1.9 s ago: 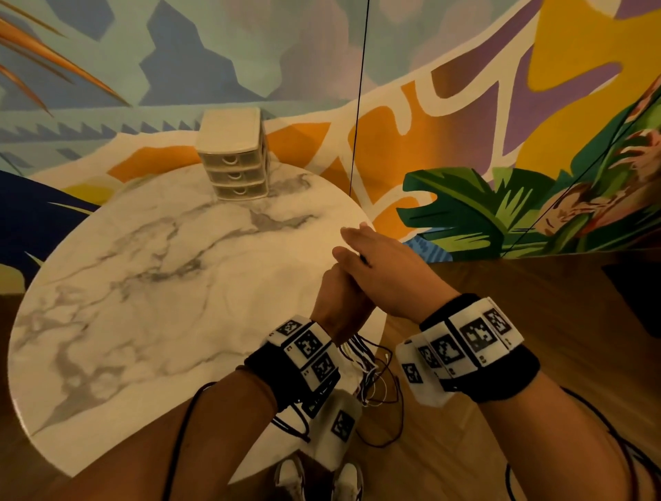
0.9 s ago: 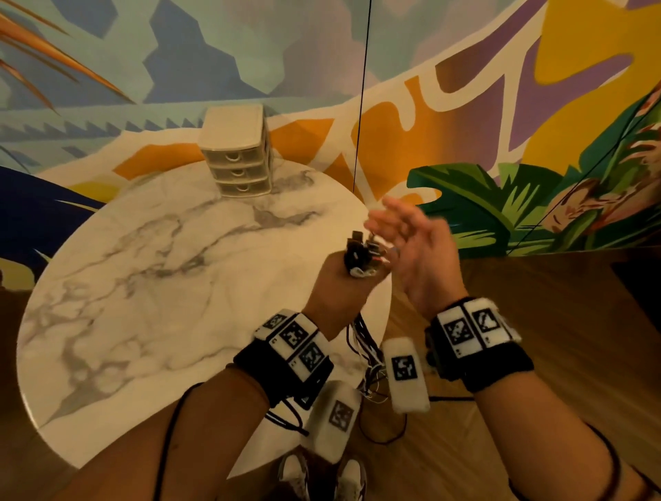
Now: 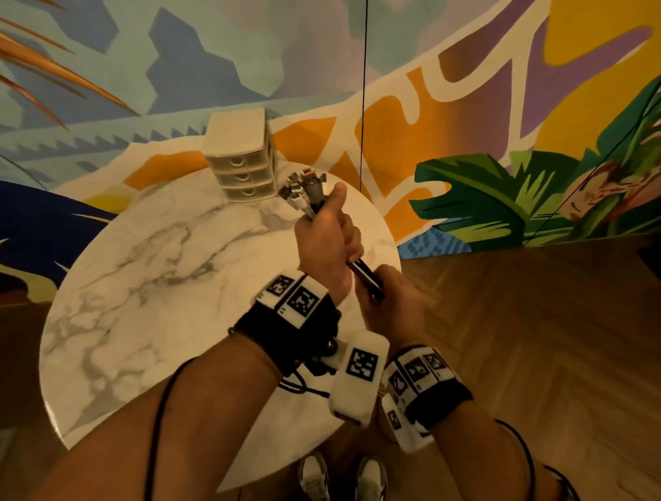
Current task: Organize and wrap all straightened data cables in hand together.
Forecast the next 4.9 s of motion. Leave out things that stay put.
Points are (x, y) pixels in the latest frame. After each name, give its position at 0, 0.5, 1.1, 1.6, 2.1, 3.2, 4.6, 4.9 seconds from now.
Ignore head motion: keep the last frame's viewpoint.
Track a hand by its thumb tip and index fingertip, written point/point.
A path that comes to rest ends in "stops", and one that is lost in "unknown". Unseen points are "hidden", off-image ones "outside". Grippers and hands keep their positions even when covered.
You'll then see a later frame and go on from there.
bundle of black and white data cables: (356, 269) (371, 277) (381, 279) (399, 284) (352, 272) (332, 271) (317, 250) (322, 247)
left hand: (345, 189)/(333, 226) (339, 180)/(329, 216) (344, 180)/(342, 215) (363, 196)/(372, 234) (308, 202)/(321, 232) (326, 285)/(326, 289) (340, 255)/(343, 265) (335, 242)/(336, 239)
right hand: (355, 278)/(369, 293) (412, 310)/(413, 324) (429, 318)/(446, 340) (393, 319)/(419, 275) (358, 292)/(364, 286) (353, 274)/(363, 286) (306, 291)/(339, 289) (318, 294)/(316, 289)

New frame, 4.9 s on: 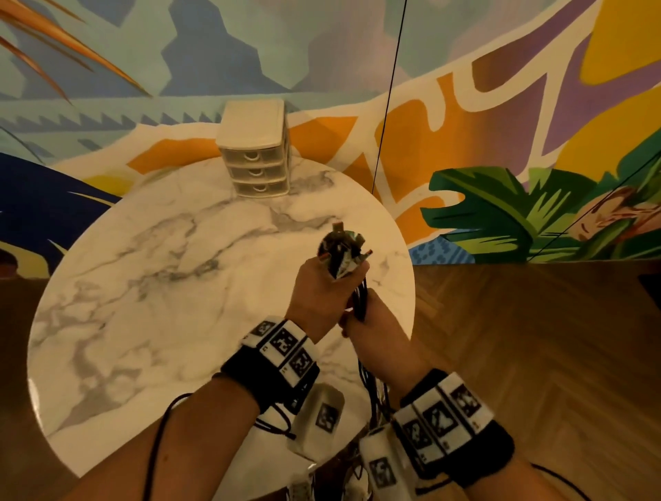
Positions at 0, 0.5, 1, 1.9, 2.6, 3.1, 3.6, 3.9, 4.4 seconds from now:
bundle of black and white data cables: (346, 263) (345, 261) (329, 266) (332, 284) (334, 287) (315, 269) (334, 266) (322, 271) (287, 259)
left hand: (361, 260)/(362, 257) (377, 274)/(393, 275) (341, 229)/(333, 257) (356, 282)/(314, 314) (324, 225)/(326, 266) (275, 207)/(296, 241) (310, 216)/(303, 280) (303, 224)/(303, 280) (251, 209)/(267, 254)
right hand: (337, 314)/(334, 307) (340, 319)/(373, 305) (315, 340)/(334, 345) (383, 300)/(395, 303) (355, 349)/(370, 301) (346, 324)/(346, 322) (371, 318)/(382, 352) (367, 326)/(364, 328) (342, 326)/(357, 351)

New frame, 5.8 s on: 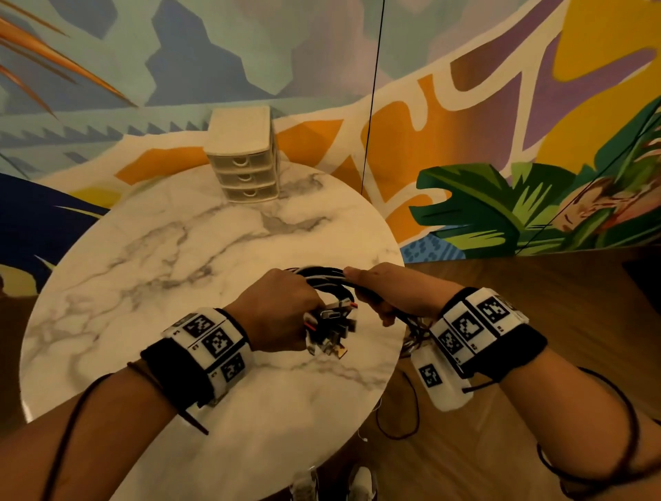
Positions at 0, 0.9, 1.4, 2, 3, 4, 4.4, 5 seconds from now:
bundle of black and white data cables: (328, 297) (317, 282) (318, 280) (314, 263) (324, 298) (321, 258) (312, 263) (308, 266)
left hand: (320, 321)/(314, 326) (302, 315)/(296, 311) (313, 305)/(298, 310) (335, 251)/(343, 279) (335, 341)/(341, 330) (344, 263)/(341, 280) (333, 262)/(343, 251) (316, 260)/(324, 250)
right hand: (341, 268)/(370, 298) (341, 242)/(360, 270) (327, 252)/(349, 278) (331, 269)/(335, 288) (371, 310)/(389, 311) (350, 246)/(332, 272) (338, 252)/(324, 273) (293, 289)/(313, 238)

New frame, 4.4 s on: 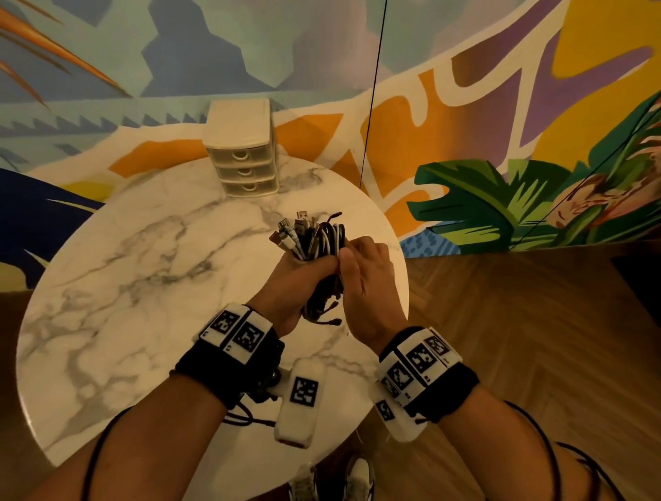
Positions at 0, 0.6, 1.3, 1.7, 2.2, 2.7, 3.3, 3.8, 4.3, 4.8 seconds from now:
bundle of black and white data cables: (320, 258) (317, 261) (317, 263) (341, 314) (313, 258) (308, 257) (308, 236) (314, 285) (320, 272) (303, 267)
left hand: (341, 258)/(350, 246) (325, 256)/(333, 245) (326, 263)/(325, 261) (336, 346)/(335, 351) (344, 265)/(341, 268) (331, 236)/(339, 250) (306, 227)/(319, 208) (318, 309)/(309, 311) (346, 296)/(344, 286) (320, 236)/(326, 255)
right hand: (348, 247)/(332, 269) (303, 285)/(321, 233) (325, 343)/(336, 353) (351, 286)/(366, 302) (337, 224)/(331, 252) (331, 247)/(319, 259) (310, 321)/(312, 341) (354, 301)/(372, 312) (339, 246)/(349, 273) (292, 303)/(297, 340)

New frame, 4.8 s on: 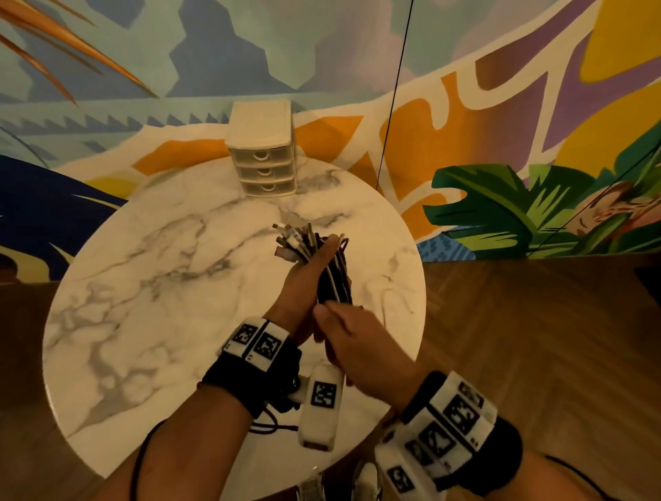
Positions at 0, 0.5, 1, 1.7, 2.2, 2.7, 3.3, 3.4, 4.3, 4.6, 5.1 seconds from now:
bundle of black and white data cables: (326, 269) (339, 282) (326, 281) (334, 288) (303, 297) (277, 297) (259, 283) (256, 279) (272, 284) (289, 279) (325, 247)
left hand: (346, 237)/(348, 257) (344, 278)/(372, 266) (342, 299)/(353, 281) (346, 274)/(358, 268) (306, 282)/(317, 282) (275, 284)/(289, 277) (239, 267)/(260, 258) (238, 265)/(259, 255) (266, 278)/(277, 267) (289, 268)/(302, 260) (321, 237)/(325, 232)
right hand: (315, 304)/(320, 341) (347, 333)/(362, 356) (379, 267)/(379, 286) (354, 265)/(352, 284) (338, 275)/(360, 282) (303, 263)/(301, 253) (310, 239)/(294, 217) (305, 243)/(286, 214) (274, 241)/(282, 244) (291, 237)/(299, 236) (367, 211)/(348, 213)

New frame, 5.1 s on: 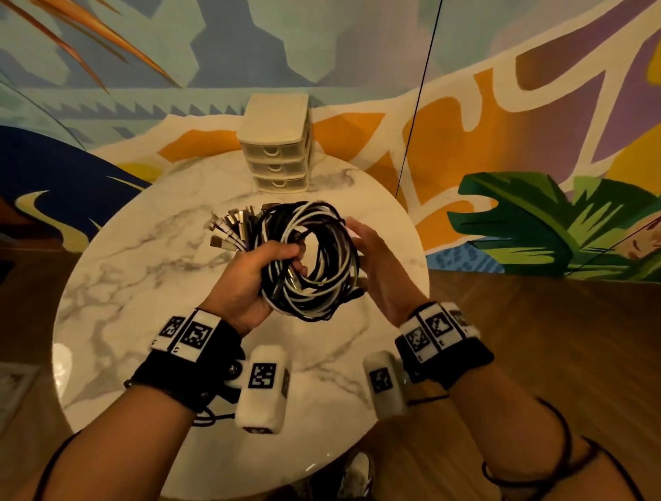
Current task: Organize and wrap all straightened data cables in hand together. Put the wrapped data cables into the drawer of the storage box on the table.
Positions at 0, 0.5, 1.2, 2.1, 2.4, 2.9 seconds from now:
bundle of black and white data cables: (306, 258) (277, 245) (233, 236) (234, 224) (234, 216) (211, 204)
left hand: (297, 250)/(304, 244) (270, 237)/(272, 232) (238, 232)/(242, 224) (231, 217)/(235, 209) (229, 209)/(232, 202) (207, 199)/(210, 198)
right hand: (356, 224)/(339, 223) (352, 250)/(346, 236) (251, 233)/(248, 233) (244, 214)/(242, 211) (235, 204)/(244, 200) (273, 203)/(276, 182)

